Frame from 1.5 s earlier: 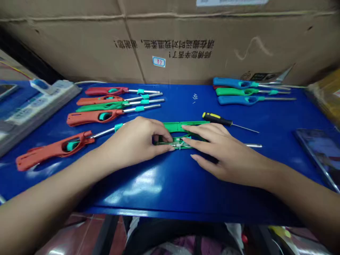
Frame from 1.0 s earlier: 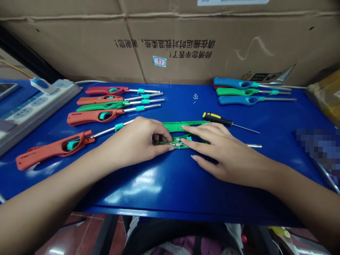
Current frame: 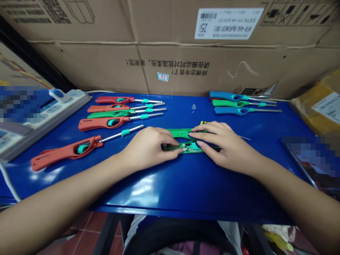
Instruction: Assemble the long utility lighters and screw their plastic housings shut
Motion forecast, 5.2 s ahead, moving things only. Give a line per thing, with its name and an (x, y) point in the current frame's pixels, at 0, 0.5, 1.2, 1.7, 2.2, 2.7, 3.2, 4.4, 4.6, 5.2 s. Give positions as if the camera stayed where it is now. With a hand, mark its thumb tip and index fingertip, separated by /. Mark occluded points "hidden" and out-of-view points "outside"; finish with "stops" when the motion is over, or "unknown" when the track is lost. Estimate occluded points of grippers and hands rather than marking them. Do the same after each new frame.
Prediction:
green utility lighter body with metal nozzle: (186, 147) (188, 149) (188, 149) (192, 149) stops
left hand: (181, 152)/(180, 148) (173, 138)/(176, 134) (173, 131)/(177, 128) (186, 154)/(193, 153) stops
right hand: (200, 143)/(189, 138) (204, 138)/(200, 139) (206, 133)/(201, 130) (206, 151)/(202, 152) (208, 149)/(206, 153) (209, 151)/(206, 156) (204, 156)/(206, 152) (220, 148)/(215, 153) (218, 148)/(216, 155) (208, 149)/(213, 153)

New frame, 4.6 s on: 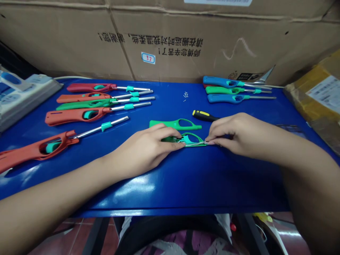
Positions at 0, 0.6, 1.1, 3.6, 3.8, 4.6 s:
right hand: (211, 139)/(209, 148) (200, 141)/(206, 145) (203, 142)/(205, 145) (204, 129)/(204, 131) (204, 136)/(204, 138) (197, 140)/(195, 145)

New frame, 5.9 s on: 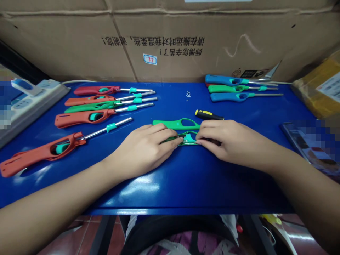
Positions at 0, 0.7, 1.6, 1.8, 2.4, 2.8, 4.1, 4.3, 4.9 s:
green plastic housing cover: (176, 125) (176, 125) (179, 125) (177, 125) (173, 127) (173, 122) (178, 142) (178, 139) (179, 133)
green utility lighter body with metal nozzle: (186, 139) (185, 139) (182, 140) (182, 140) (182, 140) (182, 140) (182, 146) (182, 142) (182, 136)
left hand: (177, 148)/(183, 141) (176, 146)/(182, 143) (173, 137)/(177, 124) (165, 128)/(168, 121) (166, 127)/(164, 120) (169, 124)/(166, 119) (169, 149)/(174, 138) (170, 148)/(173, 137) (170, 140)/(172, 132)
right hand: (200, 140)/(200, 146) (203, 129)/(198, 132) (207, 128)/(203, 124) (205, 129)/(203, 128) (199, 130)/(200, 130) (196, 124)/(197, 116) (209, 151)/(213, 153) (210, 143)/(212, 147) (203, 137)/(208, 135)

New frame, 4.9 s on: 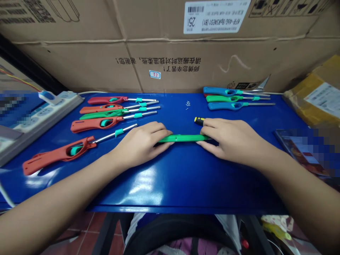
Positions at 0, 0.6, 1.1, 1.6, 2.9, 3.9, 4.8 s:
green plastic housing cover: (180, 137) (176, 141) (174, 143) (177, 143) (183, 143) (189, 156) (196, 144)
green utility lighter body with metal nozzle: (182, 140) (178, 143) (178, 145) (181, 145) (188, 145) (193, 158) (199, 144)
black and yellow screwdriver: (200, 120) (200, 120) (200, 120) (200, 120) (213, 124) (209, 113) (225, 112)
small silver screw: hidden hidden hidden hidden hidden (186, 107) (178, 139)
left hand: (171, 144)/(173, 137) (174, 131)/(176, 141) (177, 149)/(181, 141) (179, 151)/(180, 144) (174, 138)/(164, 146) (171, 160)/(180, 149) (183, 147)/(184, 137)
right hand: (201, 141)/(206, 140) (193, 148)/(184, 133) (192, 147)/(183, 143) (193, 145)/(192, 147) (201, 125)/(203, 121) (205, 117)/(201, 109) (239, 93)/(232, 102)

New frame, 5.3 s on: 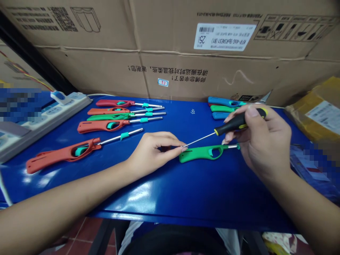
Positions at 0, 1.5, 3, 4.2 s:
green plastic housing cover: (201, 152) (197, 153) (203, 155) (210, 158)
green utility lighter body with metal nozzle: (205, 153) (200, 154) (207, 156) (214, 159)
black and yellow screwdriver: (232, 125) (227, 142) (235, 129) (236, 128)
small silver screw: (184, 148) (182, 152) (194, 159) (204, 161)
left hand: (185, 151)/(189, 149) (181, 155)/(185, 155) (189, 164)/(193, 151) (198, 167)/(200, 154)
right hand: (244, 108)/(235, 115) (233, 145)/(229, 126) (237, 115)/(225, 104) (233, 118)/(219, 108)

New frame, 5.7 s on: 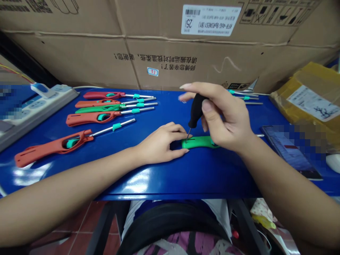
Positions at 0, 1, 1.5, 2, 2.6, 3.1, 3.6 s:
green plastic housing cover: (201, 142) (202, 142) (202, 142) (202, 141) (202, 142) (193, 143) (198, 141)
green utility lighter body with metal nozzle: (204, 142) (205, 143) (205, 143) (205, 142) (205, 143) (194, 144) (199, 141)
black and yellow screwdriver: (197, 112) (198, 112) (204, 113) (197, 112) (198, 112) (200, 117) (196, 111)
small silver screw: (186, 141) (185, 140) (185, 140) (185, 140) (187, 139) (190, 138) (193, 138)
right hand: (196, 110)/(183, 95) (200, 105)/(186, 94) (195, 112)/(187, 96) (199, 109)/(183, 85) (198, 106)/(183, 91) (186, 122)/(178, 104) (194, 110)/(179, 92)

